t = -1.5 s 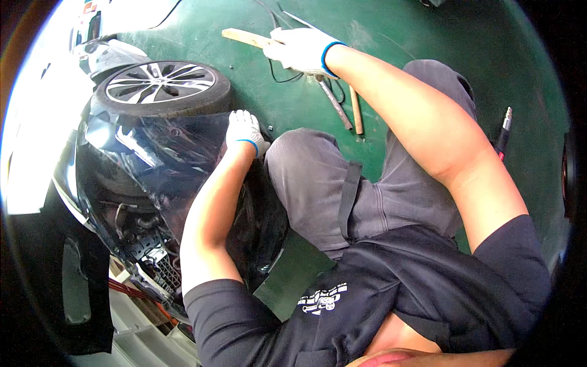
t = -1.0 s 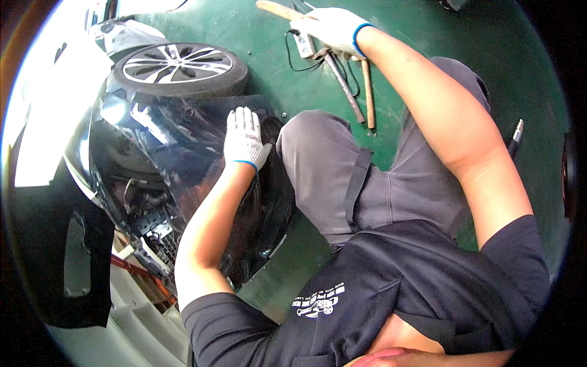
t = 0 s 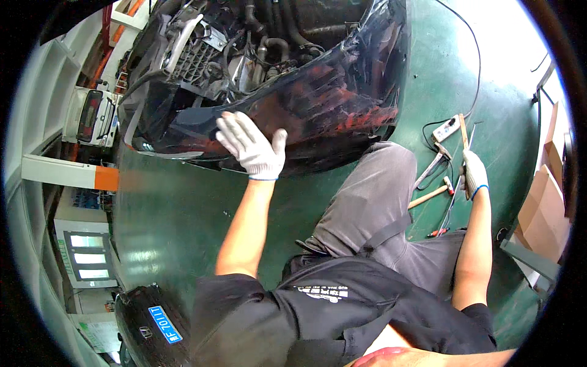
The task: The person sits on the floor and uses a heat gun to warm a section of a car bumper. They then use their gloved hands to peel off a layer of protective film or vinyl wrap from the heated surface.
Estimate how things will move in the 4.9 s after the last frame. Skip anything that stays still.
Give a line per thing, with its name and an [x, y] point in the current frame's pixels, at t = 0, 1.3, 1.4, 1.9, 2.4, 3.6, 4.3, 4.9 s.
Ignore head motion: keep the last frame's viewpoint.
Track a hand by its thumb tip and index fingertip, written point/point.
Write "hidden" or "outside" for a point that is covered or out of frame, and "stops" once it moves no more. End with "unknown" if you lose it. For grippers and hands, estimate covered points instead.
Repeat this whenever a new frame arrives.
flat wooden stick: [464, 139] [455, 121] [457, 119] [462, 120] [460, 123] [410, 78] [330, 46] [349, 31]
left hand: [283, 128]/[237, 111] [364, 142]/[372, 95] [385, 112]/[388, 64] [384, 134]/[397, 90] [405, 85]/[412, 44] [322, 93]/[296, 67] stops
right hand: [466, 150]/[461, 154] [456, 140]/[453, 145] [457, 140]/[452, 145] [459, 141]/[455, 142] [460, 143]/[457, 147] [411, 122]/[425, 92] [352, 89]/[344, 60] [358, 90]/[351, 63]

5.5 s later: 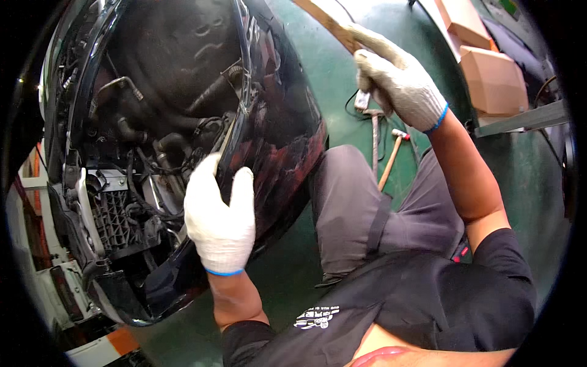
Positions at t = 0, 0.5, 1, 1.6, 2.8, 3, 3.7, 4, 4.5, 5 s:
flat wooden stick: [335, 28] [366, 76] [356, 86] [360, 84] [365, 81] [366, 79] [364, 80] [364, 84] [361, 88] [365, 84]
left hand: [245, 175]/[220, 156] [231, 123]/[225, 95] [214, 99]/[225, 91] [226, 94]/[240, 89] [300, 122]/[237, 99] [297, 53]/[233, 35] [254, 167]/[205, 152] [195, 244]/[159, 246] [223, 190]/[171, 198] [290, 75]/[219, 71]
right hand: [355, 62]/[342, 37] [382, 104]/[375, 90] [374, 111]/[368, 93] [377, 108]/[372, 91] [380, 101]/[373, 87] [383, 100]/[376, 86] [381, 100]/[374, 84] [382, 105]/[374, 90] stops

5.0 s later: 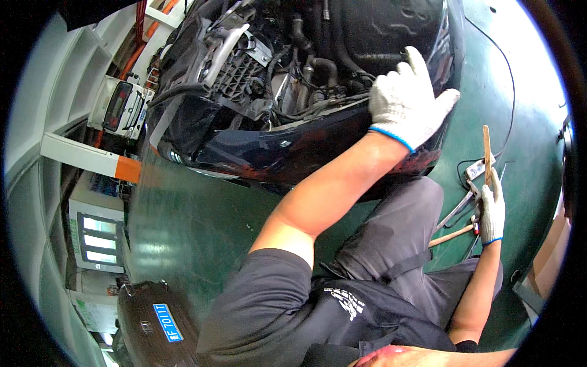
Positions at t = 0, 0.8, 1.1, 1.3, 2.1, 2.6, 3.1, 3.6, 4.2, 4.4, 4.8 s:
flat wooden stick: [487, 158] [481, 167] [475, 164] [473, 163] [501, 200] [475, 218] hidden hidden hidden hidden hidden
left hand: [448, 96]/[404, 50] [226, 124]/[205, 91] [228, 123]/[220, 99] [233, 130]/[234, 111] [228, 74]/[224, 73] [223, 77]/[217, 83] [221, 82]/[218, 82] [222, 73]/[211, 71] [245, 68]/[232, 64] [251, 64]/[238, 56] [252, 54]/[242, 46]
right hand: [485, 187]/[490, 171] [484, 198]/[488, 189] [479, 194]/[483, 184] [478, 194]/[482, 184] [483, 210]/[488, 200] [465, 225]/[472, 222] unknown

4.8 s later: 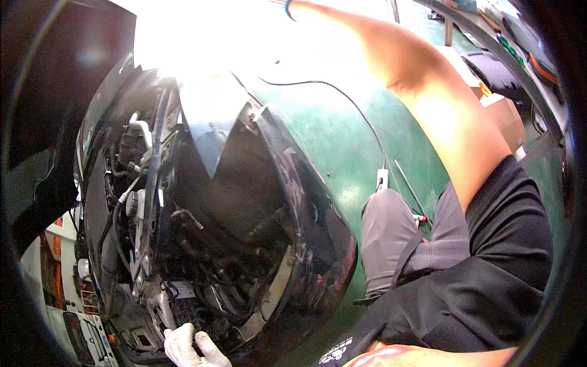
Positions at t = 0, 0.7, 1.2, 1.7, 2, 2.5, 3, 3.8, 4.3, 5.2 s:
black and red heat gun: hidden hidden [488, 296] [486, 292] [494, 272] [496, 211] [440, 66] [381, 61] [392, 42] [466, 60]
long metal rod with black head: [413, 193] [413, 193] [413, 193] [413, 193] [413, 193] [413, 193] [413, 193] [413, 193] [413, 193] [387, 172]
left hand: [201, 327]/[188, 324] [204, 286]/[198, 272] [271, 122]/[264, 118] [234, 147]/[236, 133] [251, 149]/[253, 145] [268, 157]/[276, 142] [271, 159]/[279, 137] [237, 168]/[252, 147] [346, 167]/[339, 176] [394, 178]/[389, 172]
right hand: [327, 50]/[324, 41] [460, 146]/[458, 142] [452, 272]/[447, 276] [472, 288]/[463, 292] [487, 277]/[483, 281] [499, 232]/[510, 221] [451, 93]/[453, 86] [424, 56]/[433, 45] [433, 50]/[445, 53] [433, 78]/[444, 73]

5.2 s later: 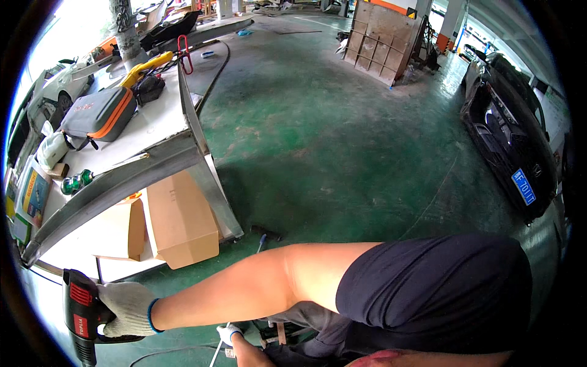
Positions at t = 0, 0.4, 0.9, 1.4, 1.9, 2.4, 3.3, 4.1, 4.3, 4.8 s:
black and red heat gun: [83, 312] [72, 319] [65, 292] [80, 311] hidden hidden hidden hidden hidden hidden
long metal rod with black head: [223, 338] [251, 259] [255, 233] [197, 355] stops
left hand: [227, 324]/[221, 327] [226, 309]/[225, 304] [226, 275]/[223, 273] [222, 295]/[218, 294] unknown
right hand: [114, 327]/[105, 302] [104, 339]/[91, 312] [85, 305]/[86, 286] [94, 314]/[95, 292] outside/[110, 366] unknown

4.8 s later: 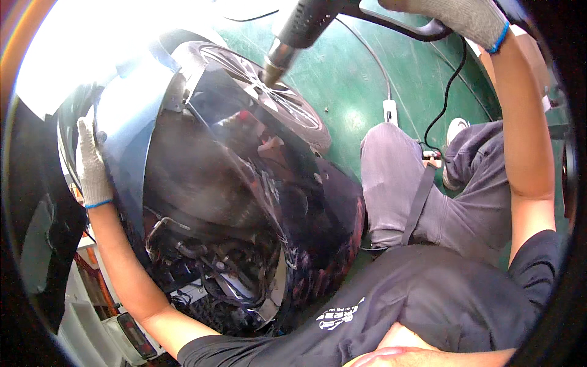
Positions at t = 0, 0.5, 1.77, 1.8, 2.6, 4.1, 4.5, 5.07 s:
black and red heat gun: [312, 17] outside outside outside outside outside outside outside

